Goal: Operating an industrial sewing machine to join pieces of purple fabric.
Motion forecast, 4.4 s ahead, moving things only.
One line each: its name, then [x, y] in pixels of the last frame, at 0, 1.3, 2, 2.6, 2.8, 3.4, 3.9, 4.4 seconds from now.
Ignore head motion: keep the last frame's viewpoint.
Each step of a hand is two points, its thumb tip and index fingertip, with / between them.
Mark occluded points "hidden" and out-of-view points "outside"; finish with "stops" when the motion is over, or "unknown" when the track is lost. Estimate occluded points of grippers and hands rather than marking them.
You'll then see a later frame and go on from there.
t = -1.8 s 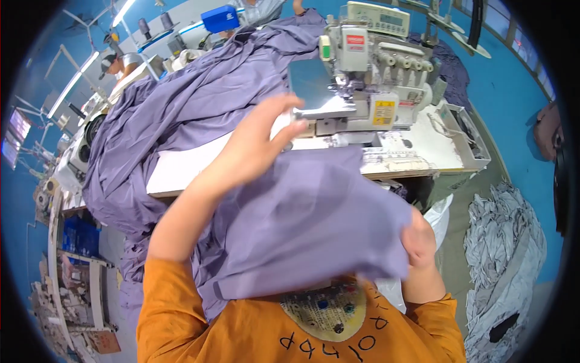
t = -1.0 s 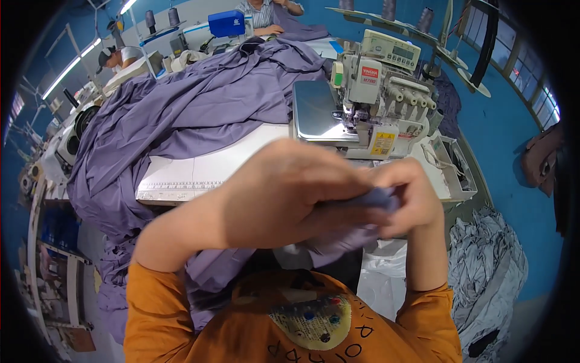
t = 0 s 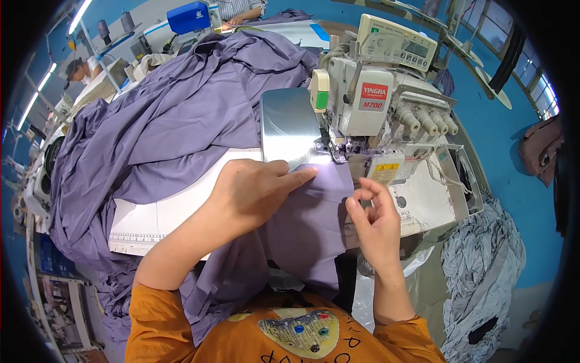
purple fabric piece: [285, 231] [282, 218] [277, 183] [267, 162] [261, 151] [248, 153] [254, 142] [262, 130]
left hand: [282, 186]/[309, 167] [232, 207]/[241, 196] [246, 111]/[252, 107] [246, 39]/[245, 43] [246, 16]/[245, 21] [216, 33]/[213, 11] [312, 217]/[325, 203] [305, 199]/[324, 188]
right hand: [349, 202]/[361, 180] [337, 198]/[324, 210] [337, 200]/[327, 213] [337, 202]/[327, 215] [336, 202]/[326, 216] [336, 199]/[323, 213] [334, 203]/[325, 209] [340, 206]/[344, 184]

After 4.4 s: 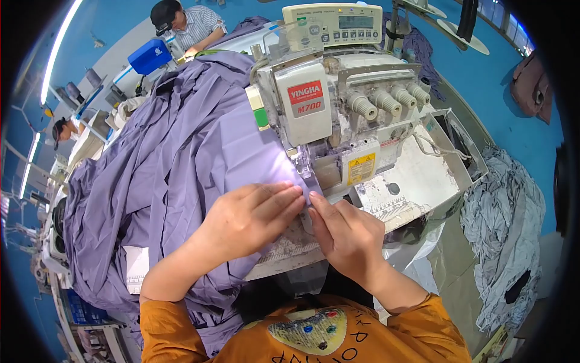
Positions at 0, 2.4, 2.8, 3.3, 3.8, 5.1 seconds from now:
purple fabric piece: [217, 163] [149, 227] hidden hidden hidden hidden
purple fabric piece: hidden hidden [215, 325] [209, 333] [193, 322] [268, 249]
left hand: [281, 216]/[297, 201] [134, 294]/[132, 283] [221, 321]/[214, 309] [212, 318]/[207, 314] [183, 317]/[158, 290] [286, 203]/[285, 178]
right hand: [320, 214]/[317, 192] [233, 151]/[231, 151] [242, 312]/[239, 309] [250, 322]/[247, 315] [217, 275]/[212, 273] [314, 184]/[315, 167]

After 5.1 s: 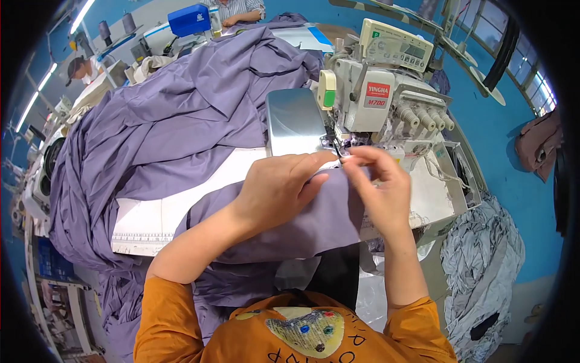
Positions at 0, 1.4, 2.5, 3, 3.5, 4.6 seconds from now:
purple fabric piece: [295, 222] [287, 215] [263, 163] [251, 147] [252, 151] [260, 135]
left hand: [323, 181]/[330, 158] [233, 207]/[233, 215] [239, 61]/[236, 58] [234, 6]/[233, 1] [250, 17]/outside [315, 203]/[333, 190]
right hand: [351, 171]/[353, 157] [344, 194]/[333, 207] [342, 198]/[332, 210] [342, 197]/[333, 211] [343, 198]/[333, 210] [347, 201]/[349, 183]

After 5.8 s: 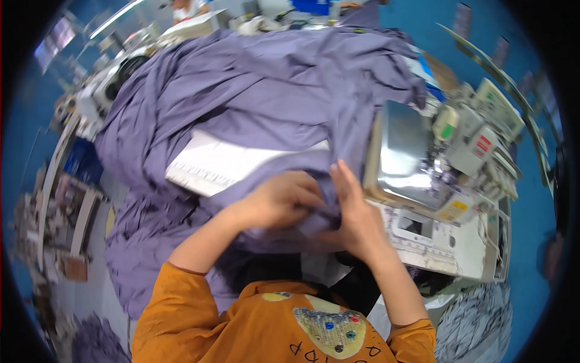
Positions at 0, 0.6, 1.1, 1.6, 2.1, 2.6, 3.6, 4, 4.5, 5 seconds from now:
purple fabric piece: [299, 168] [224, 147] [224, 142] hidden hidden hidden hidden hidden hidden hidden
purple fabric piece: hidden hidden hidden [207, 245] [207, 267] [205, 254] [250, 254] [369, 195] [374, 212] [359, 216]
left hand: [306, 213]/[317, 199] [116, 190]/[113, 188] [181, 205]/[183, 217] [202, 224]/[200, 226] [223, 308]/[221, 304] [229, 259]/[224, 258] [195, 239]/[188, 233] [249, 21]/[245, 15] [382, 171]/[403, 134] [411, 188]/[420, 174]
right hand: [327, 230]/[335, 174] [91, 212]/[110, 182] [174, 110]/[196, 87] [272, 261]/[265, 257] [268, 270]/[264, 264] [271, 276]/[266, 267] [470, 263]/[469, 247] [476, 287]/[485, 243] [416, 214]/[427, 191] [426, 226]/[448, 214]

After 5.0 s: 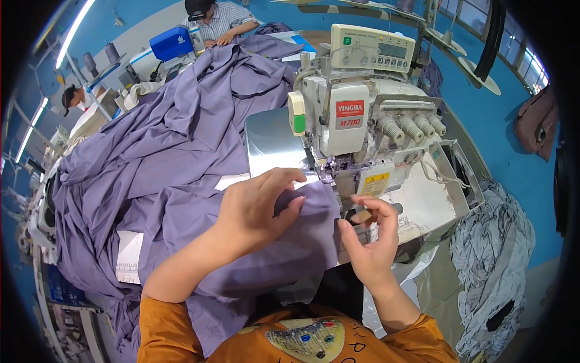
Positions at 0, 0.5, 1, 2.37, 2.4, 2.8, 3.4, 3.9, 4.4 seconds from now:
purple fabric piece: [258, 254] [261, 254] [257, 237] [251, 223] [251, 219] [241, 194] [236, 189] [233, 188] [220, 178]
left hand: [300, 199]/[300, 182] [302, 194]/[304, 187] [239, 269]/[230, 246] [203, 176]/[194, 175] [201, 168]/[192, 168] [188, 97]/[181, 101] [320, 255]/[334, 226] [303, 242]/[317, 224] [296, 186]/[303, 175]
right hand: [344, 222]/[361, 197] [327, 239]/[322, 224] [329, 221]/[322, 234] [329, 220]/[321, 231] [329, 220]/[321, 232] [330, 220]/[319, 229] [334, 218]/[320, 228] [331, 236]/[327, 209] [329, 213]/[328, 197]

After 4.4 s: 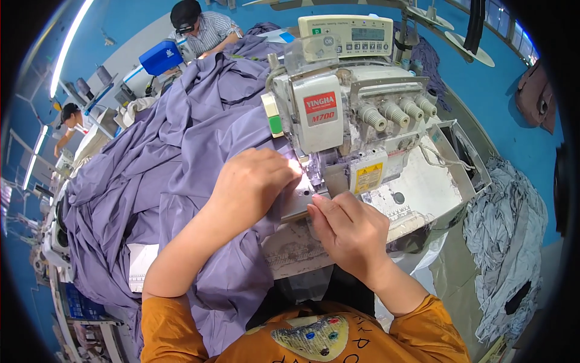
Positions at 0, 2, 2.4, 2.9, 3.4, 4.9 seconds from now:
purple fabric piece: [213, 186] [142, 242] hidden hidden hidden hidden
purple fabric piece: hidden hidden [208, 330] [213, 329] [208, 323] [211, 238]
left hand: [285, 187]/[291, 175] [118, 257]/[99, 242] [216, 334]/[213, 332] [211, 322]/[208, 320] [216, 325]/[214, 326] [137, 194]/[138, 189]
right hand: [322, 210]/[318, 195] [196, 184]/[191, 163] [231, 303]/[220, 302] [248, 318]/[245, 315] [251, 320]/[248, 318] [256, 256]/[236, 245]

